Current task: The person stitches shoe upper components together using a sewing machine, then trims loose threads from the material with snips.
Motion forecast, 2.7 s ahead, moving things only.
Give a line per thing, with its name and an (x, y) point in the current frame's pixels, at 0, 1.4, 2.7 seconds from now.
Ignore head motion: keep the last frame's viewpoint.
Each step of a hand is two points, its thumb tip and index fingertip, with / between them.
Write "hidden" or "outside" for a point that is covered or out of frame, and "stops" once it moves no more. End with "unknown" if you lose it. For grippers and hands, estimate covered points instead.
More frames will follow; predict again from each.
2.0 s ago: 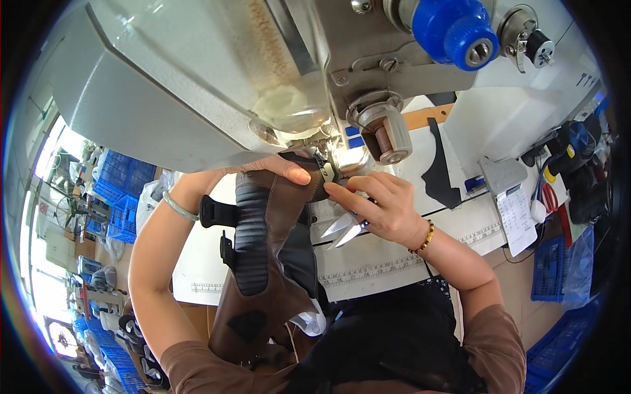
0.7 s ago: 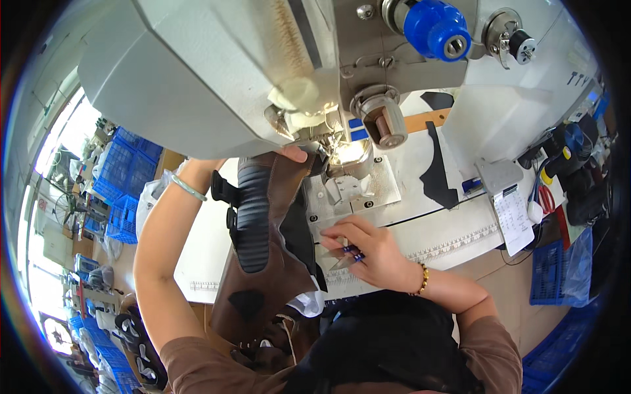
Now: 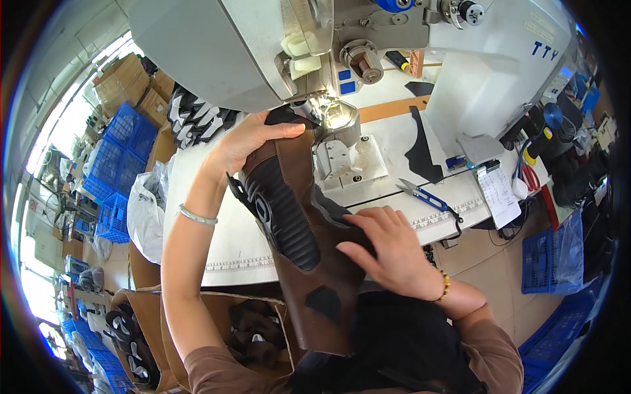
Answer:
brown and black leather boot upper: (301, 231) (311, 214) (361, 184)
left hand: (305, 128)/(303, 114) (298, 122)/(302, 118) (307, 124)/(309, 126)
right hand: (349, 245)/(352, 220) (343, 219)/(362, 221) (376, 155)/(393, 161)

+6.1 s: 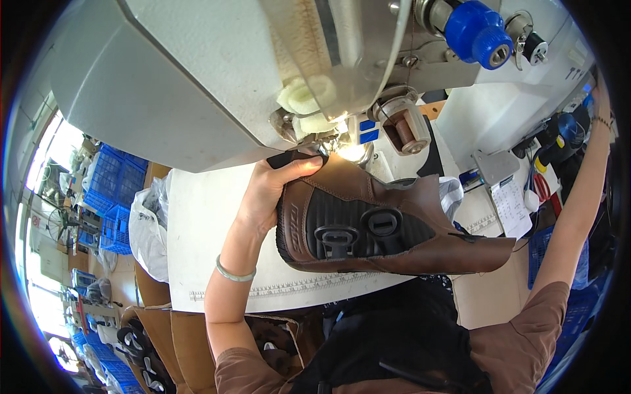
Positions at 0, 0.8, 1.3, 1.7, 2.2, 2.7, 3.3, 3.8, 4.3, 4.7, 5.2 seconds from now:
brown and black leather boot upper: (375, 219) (373, 220) (374, 221) (362, 225) (338, 236) (323, 236) (329, 234) (333, 235) (331, 234) (331, 234) (334, 228)
left hand: (313, 160)/(318, 154) (316, 161)/(320, 154) (314, 161)/(314, 153) (283, 155)/(287, 149) (342, 243)/(264, 201) (303, 254)/(257, 219) (291, 232)/(248, 196) (295, 223)/(248, 189) (295, 220)/(247, 188) (296, 214)/(246, 185) (299, 208)/(248, 181)

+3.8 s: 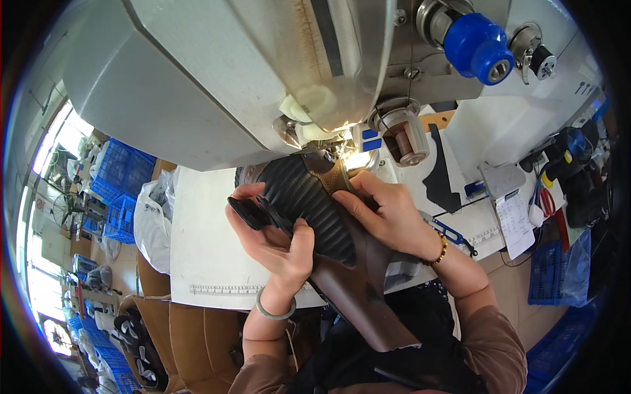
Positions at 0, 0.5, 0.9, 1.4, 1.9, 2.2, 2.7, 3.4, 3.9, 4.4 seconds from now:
brown and black leather boot upper: (333, 239) (331, 238) (332, 237) (335, 233) (337, 233) (333, 230) (324, 233) (311, 233) (292, 224) (284, 216)
left hand: (297, 225)/(252, 189) (297, 222)/(252, 188) (298, 216)/(251, 185) (302, 210)/(253, 181) (297, 203)/(250, 170) (275, 195)/(241, 161) (258, 168)/(249, 154) (252, 140)/(254, 132) (237, 138)/(243, 128) (231, 134)/(239, 125)
right hand: (340, 198)/(352, 194) (340, 196)/(355, 195) (341, 194)/(353, 192) (345, 193)/(355, 190) (352, 193)/(362, 194) (362, 207)/(370, 207) (360, 206)/(367, 211) (356, 207)/(375, 221) (350, 197)/(366, 214) (348, 199)/(359, 210)

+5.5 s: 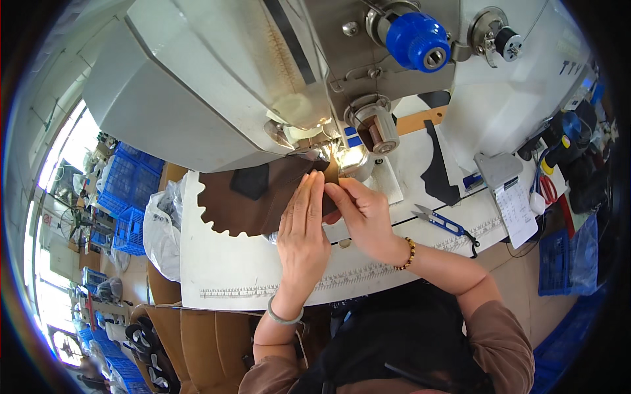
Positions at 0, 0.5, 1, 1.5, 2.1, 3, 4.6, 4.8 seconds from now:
brown and black leather boot upper: (264, 195) (264, 183) (259, 183) (261, 196) (284, 262) (263, 313) (285, 284) (285, 281)
left hand: (313, 215)/(320, 177) (303, 196)/(315, 171) (303, 193)/(315, 168) (300, 209)/(297, 171) (350, 332)/(341, 308) (228, 359)/(239, 357) (251, 278)/(249, 269) (253, 273)/(254, 264)
right hand: (328, 191)/(327, 195) (322, 187)/(324, 197) (322, 184)/(326, 199) (319, 195)/(326, 194) (315, 264)/(309, 244) (297, 348)/(277, 343) (293, 255)/(288, 250) (295, 251)/(289, 247)

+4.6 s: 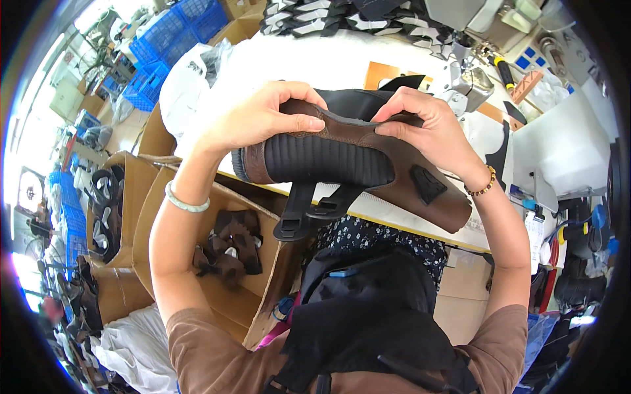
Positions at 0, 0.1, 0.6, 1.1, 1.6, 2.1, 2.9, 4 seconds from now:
brown and black leather boot upper: (350, 158) (354, 154) (363, 149) (332, 92) (320, 109) (317, 112) (329, 108) (312, 115)
blue-handled thread snips: (497, 195) (497, 195) (497, 195) (497, 195) (497, 195) (491, 195) (484, 194) (337, 120)
left hand: (317, 129)/(317, 121) (326, 123)/(329, 117) (326, 141)/(318, 129) (286, 132)/(289, 123) (293, 163)/(293, 159) (293, 163)/(293, 157) (293, 144)/(295, 142) (290, 126)/(311, 153)
right hand: (380, 131)/(377, 123) (384, 128)/(381, 120) (383, 137)/(380, 128) (317, 132)/(316, 123) (308, 159)/(310, 156) (313, 164)/(312, 150) (477, 212)/(481, 206) (328, 132)/(329, 112)

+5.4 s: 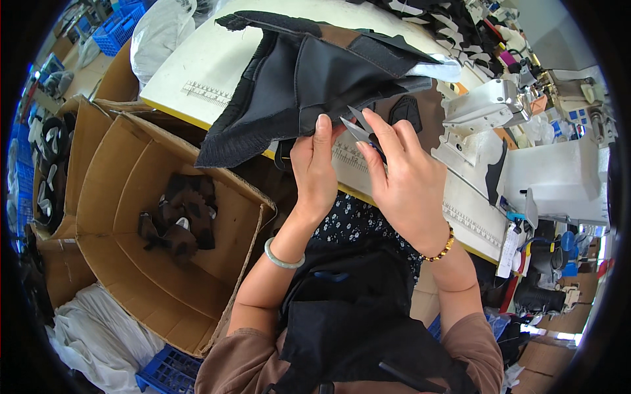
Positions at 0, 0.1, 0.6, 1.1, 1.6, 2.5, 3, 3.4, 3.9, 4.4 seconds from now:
brown and black leather boot upper: (315, 84) (316, 84) (318, 84) (319, 83) (319, 84) (324, 87) stops
blue-handled thread snips: (367, 135) (366, 133) (370, 138) (365, 133) (371, 134) (350, 132) (369, 139) (354, 134) (368, 142) (348, 129)
left hand: (323, 119)/(341, 112) (324, 117)/(341, 112) (323, 119)/(343, 113) (323, 119)/(340, 113) (321, 117)/(343, 114) (300, 118)/(318, 118) (300, 115)/(326, 113) (299, 117)/(324, 116) (300, 115)/(330, 118) (304, 119)/(321, 116)
right hand: (365, 148)/(371, 117) (361, 145)/(369, 115) (358, 148)/(368, 118) (357, 143)/(366, 113) (358, 140)/(372, 116) (345, 146)/(354, 117) (354, 141)/(366, 116) (343, 142)/(357, 120) (355, 147)/(356, 131) (335, 139)/(353, 122)

